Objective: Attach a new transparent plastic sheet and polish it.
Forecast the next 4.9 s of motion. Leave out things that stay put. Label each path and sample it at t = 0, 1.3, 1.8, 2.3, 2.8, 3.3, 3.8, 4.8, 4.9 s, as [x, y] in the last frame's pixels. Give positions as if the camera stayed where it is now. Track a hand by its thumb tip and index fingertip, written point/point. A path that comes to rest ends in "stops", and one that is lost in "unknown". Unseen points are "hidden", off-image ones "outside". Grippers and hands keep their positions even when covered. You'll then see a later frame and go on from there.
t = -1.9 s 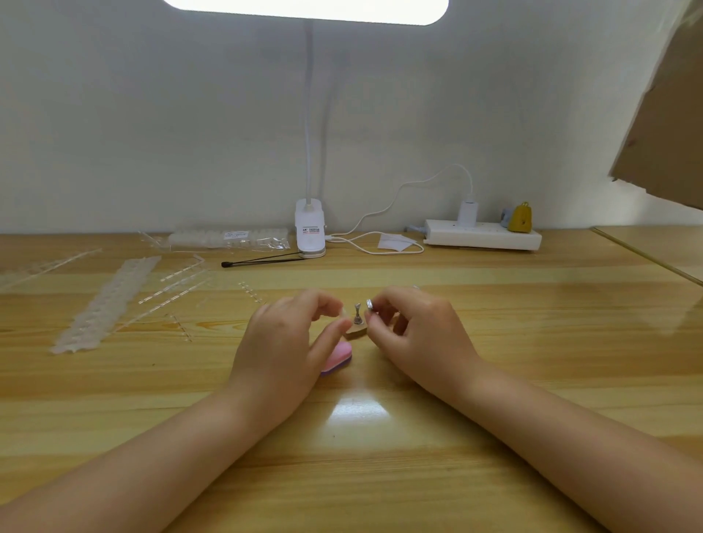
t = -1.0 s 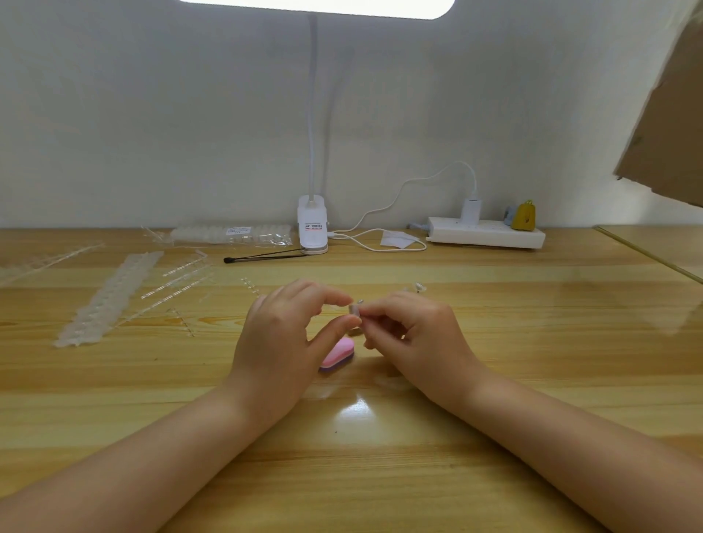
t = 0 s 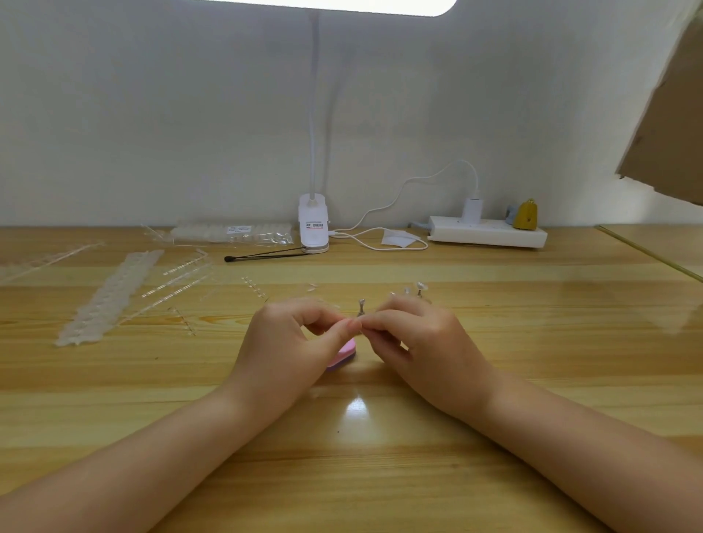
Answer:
pink and purple nail buffer: [342, 353] [342, 353] [342, 353] [342, 353] [342, 353] [342, 353] [342, 353] [383, 326] [371, 318]
clear plastic nail tip: hidden hidden [371, 301] [377, 303] [372, 309] [355, 320] [358, 319] [367, 310] [368, 309]
left hand: [360, 325]/[360, 331] [305, 305]/[288, 311] [329, 301]/[324, 294] [335, 308]/[344, 300] [300, 296]/[294, 288] [367, 327]/[352, 310] [362, 318]/[345, 326] [377, 329]/[381, 316] [360, 322]/[366, 309]
right hand: [370, 327]/[359, 319] [374, 313]/[378, 328] [369, 300]/[367, 303] [376, 298]/[374, 316] [374, 306]/[371, 321] [358, 322]/[348, 325] [358, 321]/[356, 323] [368, 315]/[373, 323] [368, 316]/[373, 323]

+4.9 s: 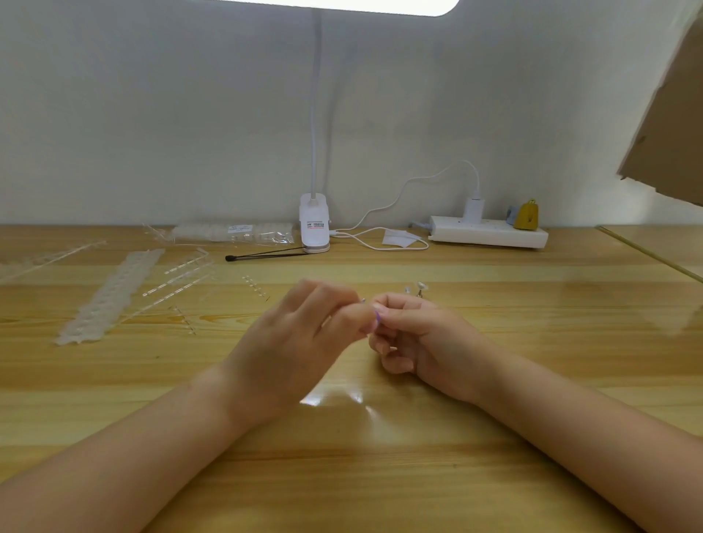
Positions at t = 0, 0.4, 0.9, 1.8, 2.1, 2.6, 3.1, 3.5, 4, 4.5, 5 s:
pink and purple nail buffer: [372, 318] [352, 309] [379, 318] [363, 298] [370, 312] [357, 312] [357, 291] [364, 310] [359, 303] [380, 321] [375, 317]
left hand: [361, 322]/[368, 309] [345, 311]/[353, 296] [375, 319]/[375, 300] [362, 303]/[363, 282] [365, 309]/[365, 292] [354, 312]/[357, 294] [365, 298]/[358, 276] [363, 314]/[363, 297] [354, 298]/[355, 284] [365, 324]/[375, 312] [365, 319]/[371, 304]
right hand: [369, 316]/[374, 322] [373, 311]/[373, 316] [371, 309]/[372, 310] [372, 306]/[371, 308] [372, 310]/[373, 316] [368, 311]/[376, 314] [373, 306]/[375, 307] [375, 304]/[378, 306] [369, 314]/[372, 316] stops

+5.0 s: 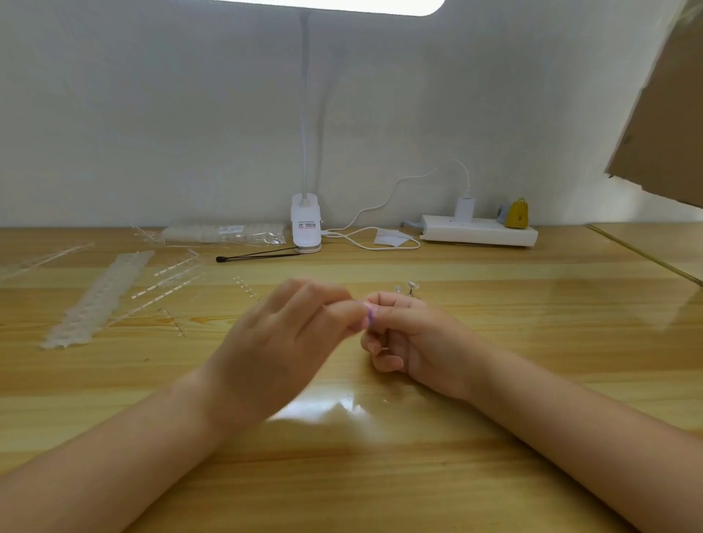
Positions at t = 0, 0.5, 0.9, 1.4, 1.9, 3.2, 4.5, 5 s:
pink and purple nail buffer: [364, 316] [354, 315] [347, 317] [354, 320] [356, 323] [348, 306] [344, 306] [346, 332]
left hand: [354, 318]/[360, 304] [352, 317]/[351, 304] [347, 320]/[349, 301] [356, 323]/[355, 305] [355, 328]/[362, 309] [351, 311]/[348, 293] [339, 305]/[337, 293] [344, 323]/[340, 307]
right hand: [359, 316]/[361, 319] [364, 308]/[365, 309] [364, 305]/[366, 305] [363, 307]/[366, 309] [366, 305]/[369, 306] stops

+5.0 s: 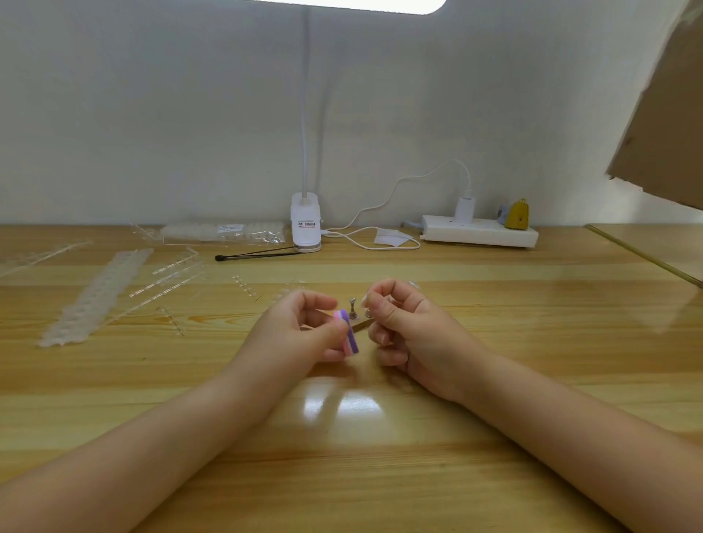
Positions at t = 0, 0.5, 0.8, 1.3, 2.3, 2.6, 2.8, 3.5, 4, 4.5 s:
pink and purple nail buffer: [345, 332] [351, 358] [374, 428] [351, 344] [328, 321] [298, 314] [292, 324] hidden hidden hidden
clear plastic nail tip: [365, 301] [366, 300] [367, 300] [367, 302] [358, 307] [356, 309] [357, 307] [352, 315] [355, 312] [347, 315]
left hand: [343, 323]/[339, 306] [336, 319]/[339, 310] [371, 318]/[365, 326] [382, 374]/[372, 312] [348, 313]/[327, 297] [323, 301]/[295, 286] [339, 308]/[314, 283] [345, 319]/[340, 313] [345, 317]/[343, 309] [346, 322]/[342, 307]
right hand: [367, 302]/[368, 303] [365, 301]/[370, 302] [365, 298]/[371, 301] [364, 302]/[364, 306] [355, 306]/[362, 316] [358, 310]/[354, 321] [356, 305]/[349, 317] [354, 313]/[357, 325] [353, 309]/[352, 313] [351, 320]/[348, 320]

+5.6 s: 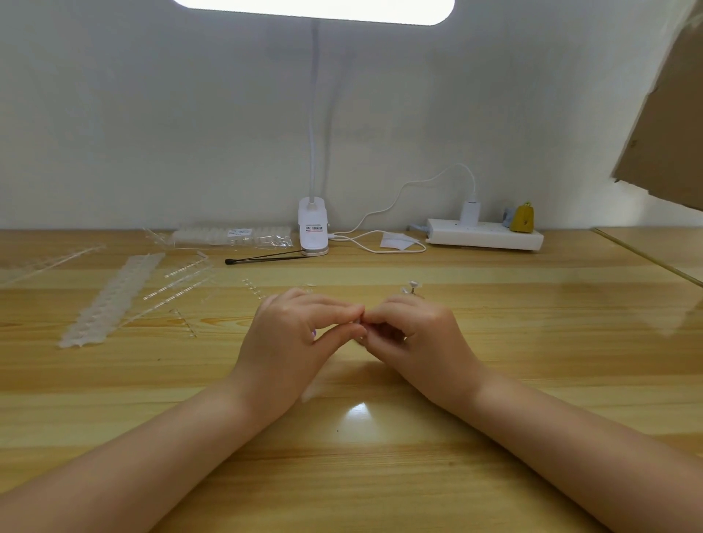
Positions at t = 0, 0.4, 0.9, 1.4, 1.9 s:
wooden nail stand with metal pegs: [387, 323] [389, 324] [391, 322] [399, 323] [430, 314]
clear plastic nail tip: [369, 311] [374, 309] [366, 315] [361, 308] [397, 293]
left hand: [366, 327]/[368, 305] [374, 344]/[367, 343] [376, 343]/[361, 347] [369, 343]/[370, 312] [367, 340]/[361, 328]
right hand: [363, 326]/[361, 325] [370, 316]/[368, 321] [376, 309]/[397, 322] [447, 325]/[436, 304] [466, 322]/[475, 313]

